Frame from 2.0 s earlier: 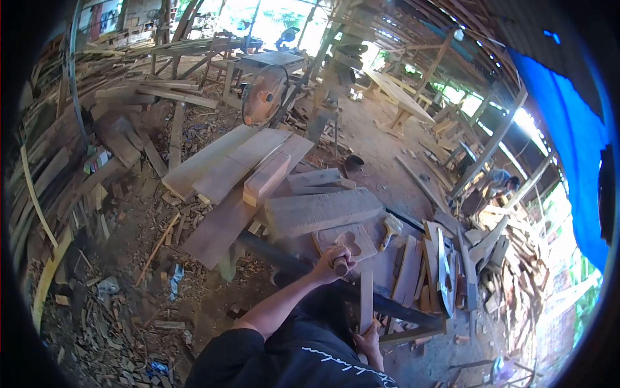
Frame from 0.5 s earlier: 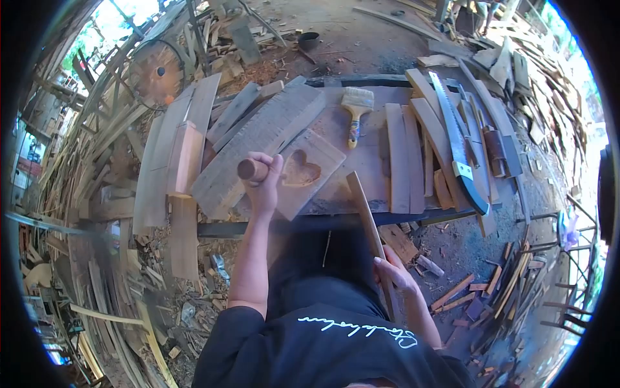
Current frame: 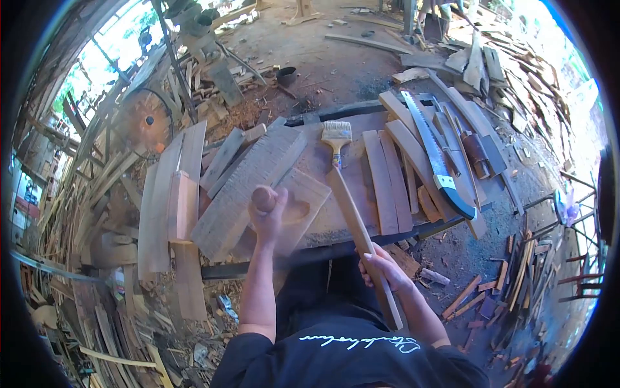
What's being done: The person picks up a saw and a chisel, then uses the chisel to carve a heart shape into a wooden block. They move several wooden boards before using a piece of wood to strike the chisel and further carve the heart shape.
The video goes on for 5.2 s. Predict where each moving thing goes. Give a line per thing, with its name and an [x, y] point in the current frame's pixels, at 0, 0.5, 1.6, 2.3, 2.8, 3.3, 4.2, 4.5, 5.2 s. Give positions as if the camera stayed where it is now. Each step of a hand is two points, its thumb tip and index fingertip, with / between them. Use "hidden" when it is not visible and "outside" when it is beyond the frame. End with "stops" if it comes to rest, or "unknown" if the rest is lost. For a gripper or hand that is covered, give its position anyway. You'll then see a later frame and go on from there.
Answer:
wooden-handled chisel: [265, 202] [268, 224] [233, 243] [242, 244] [241, 240] [241, 254] [236, 256] [234, 255] [240, 257]
light wooden stick: [366, 246] [347, 217] [389, 173] stops
yellow-handled paintbrush: [336, 142] [336, 142] [345, 141] [417, 127] [448, 139] hidden hidden hidden hidden
thick grey rough-sawn plank: [249, 190] [249, 190] [249, 190] [249, 190] [249, 190] [249, 190] [247, 204] [249, 204] [255, 192]
left hand: [283, 191]/[275, 199] [288, 216]/[278, 220] [243, 230]/[237, 235] [256, 228]/[247, 235] [250, 225]/[242, 231] [255, 240]/[247, 245] [245, 246]/[236, 250] [244, 244]/[234, 249] [252, 244]/[241, 249]
right hand: [368, 253]/[360, 251] [338, 216]/[342, 215] [344, 171]/[349, 162] [418, 152]/[424, 154] [449, 152]/[450, 148] [300, 272]/[299, 269] [238, 161]/[240, 148] [239, 158]/[246, 151] [277, 215]/[275, 200]

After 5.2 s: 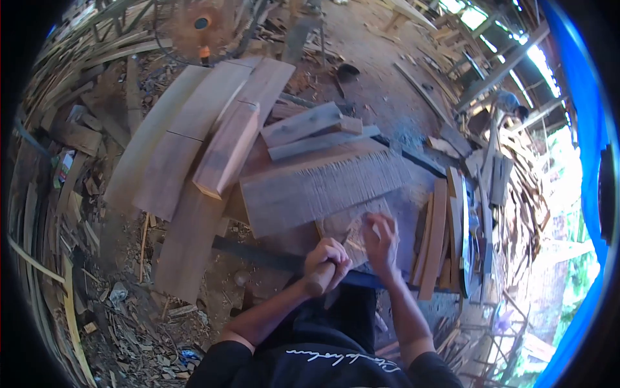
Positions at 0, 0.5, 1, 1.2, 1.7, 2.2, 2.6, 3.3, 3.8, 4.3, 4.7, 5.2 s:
wooden-handled chisel: [326, 268] [327, 240] [369, 245] [380, 260] [367, 255] [379, 258] [383, 256] [372, 253] [378, 263] [383, 267] [405, 278] [405, 268]
light wooden stick: [436, 238] [436, 238] [436, 238] [436, 238] [436, 238] [436, 238] [436, 238] [436, 238] [436, 238] [439, 252] [454, 301] [443, 313]
left hand: [350, 260]/[337, 261] [352, 232]/[342, 231] [390, 242]/[381, 240] [397, 258]/[391, 258] [386, 251]/[380, 253] [394, 257]/[389, 258] [399, 254]/[393, 254] [390, 247]/[383, 247] [393, 258]/[386, 259] [402, 258]/[394, 261] [412, 287]/[417, 284] [410, 277]/[413, 272]
right hand: [364, 233]/[369, 218] [339, 280]/[334, 265] [343, 280]/[340, 266] [341, 281]/[342, 273] [309, 305]/[308, 298] [327, 323]/[325, 320] [364, 320]/[368, 317] [426, 269]/[442, 263] [426, 265]/[440, 265] [428, 289]/[433, 287] [423, 317]/[438, 314] [408, 330]/[422, 320]

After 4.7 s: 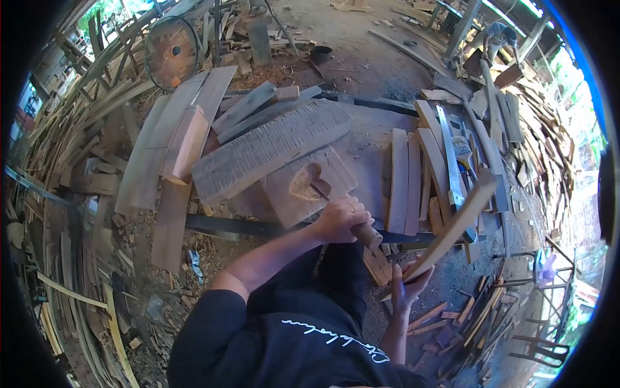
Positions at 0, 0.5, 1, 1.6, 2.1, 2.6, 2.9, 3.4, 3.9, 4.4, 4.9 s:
wooden-handled chisel: [349, 218] [346, 206] [345, 208] [345, 212] [343, 213] [332, 218] [342, 210] [341, 207] [345, 204] [347, 199] [347, 196]
light wooden stick: [442, 244] [427, 260] [426, 278] [437, 271] [426, 267] [413, 257] [416, 258] [420, 264] [425, 285] [422, 255] [437, 276]
left hand: [364, 228]/[365, 222] [357, 217]/[357, 209] [357, 221]/[358, 214] [355, 223]/[355, 217] [355, 227]/[356, 222] [354, 230]/[345, 226] [351, 223]/[356, 217] [351, 220]/[352, 213] [355, 214]/[354, 207] [356, 209]/[358, 201] [352, 206]/[356, 196]
right hand: [397, 268]/[418, 262] [379, 284]/[397, 272] [375, 284]/[392, 275] [387, 282]/[401, 274] [385, 280]/[408, 269] [381, 277]/[399, 273] [380, 277]/[401, 269] [380, 285]/[399, 272] [380, 287]/[398, 275] [380, 277]/[402, 262] [379, 279]/[401, 266]

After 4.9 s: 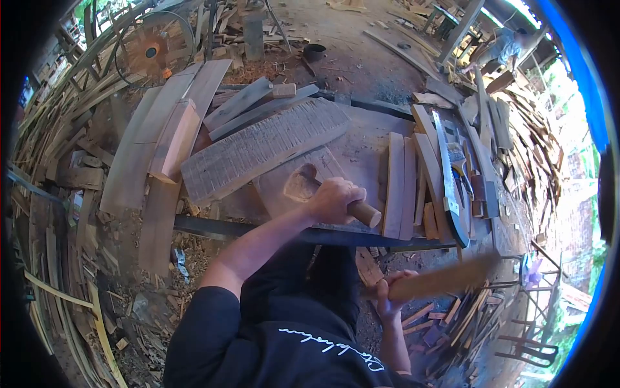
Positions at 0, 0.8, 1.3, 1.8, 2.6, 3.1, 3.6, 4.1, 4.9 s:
wooden-handled chisel: [346, 201] [345, 206] [343, 213] [342, 211] [344, 217] [336, 216] [340, 211] [342, 215] [337, 210]
light wooden stick: [434, 281] [421, 278] [430, 277] [442, 291] [422, 269] [406, 268] [415, 276] [419, 291] [378, 261]
left hand: [351, 211]/[356, 201] [357, 216]/[355, 210] [355, 225]/[355, 219] [355, 223]/[355, 217] [352, 228]/[357, 222] [347, 228]/[350, 222] stops
right hand: [376, 285]/[399, 272] [383, 279]/[405, 272] [389, 288]/[414, 278] [417, 284]/[421, 277] [388, 283]/[407, 275] [380, 288]/[395, 280] [384, 291]/[400, 283] [383, 298]/[404, 286] [369, 282]/[386, 271]

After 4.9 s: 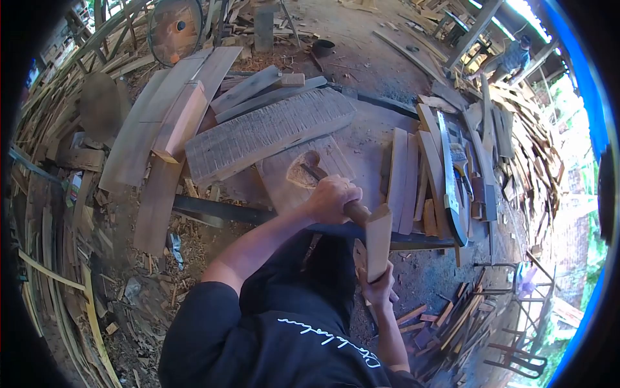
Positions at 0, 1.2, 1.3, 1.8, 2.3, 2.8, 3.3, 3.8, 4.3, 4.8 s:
light wooden stick: [377, 252] [384, 250] [413, 269] [408, 260] [390, 253] [415, 270] [375, 252] [401, 262] [396, 263] [401, 264]
right hand: [367, 273]/[385, 263] [365, 274]/[383, 262] [374, 280]/[393, 271] [376, 275]/[396, 269] [371, 274]/[386, 265] [380, 280]/[398, 273] [367, 276]/[382, 268] [372, 281]/[389, 271] stops

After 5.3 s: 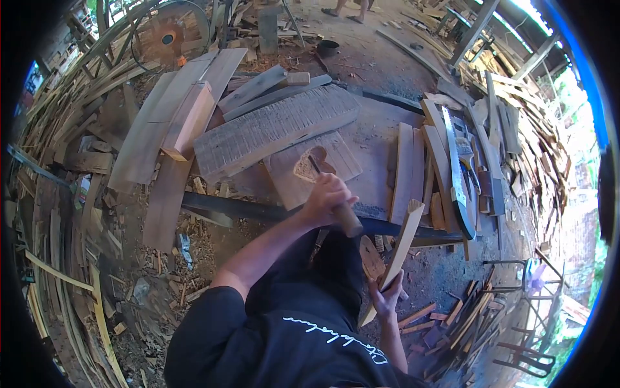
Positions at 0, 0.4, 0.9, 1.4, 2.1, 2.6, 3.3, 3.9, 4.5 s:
wooden-handled chisel: [335, 200] [346, 199] [347, 196] [345, 199] [343, 199] [343, 204] [345, 195] [281, 124] [280, 124]
light wooden stick: [396, 260] [417, 263] [420, 266] [385, 249] [382, 250] [416, 255] [412, 251] [371, 232] [362, 239]
left hand: [353, 198]/[345, 197] [356, 208]/[357, 203] [361, 202]/[357, 197] [359, 207]/[356, 202] [358, 206]/[355, 202] [359, 213]/[354, 208] [361, 198]/[353, 194] [306, 120]/[297, 125] [304, 117]/[294, 123]
right hand: [371, 282]/[386, 270] [385, 280]/[403, 270] [379, 271]/[398, 263] [372, 274]/[386, 261] [376, 271]/[391, 259] [386, 274]/[405, 259] [383, 273]/[403, 263] [356, 255]/[378, 230] [353, 258]/[371, 236]

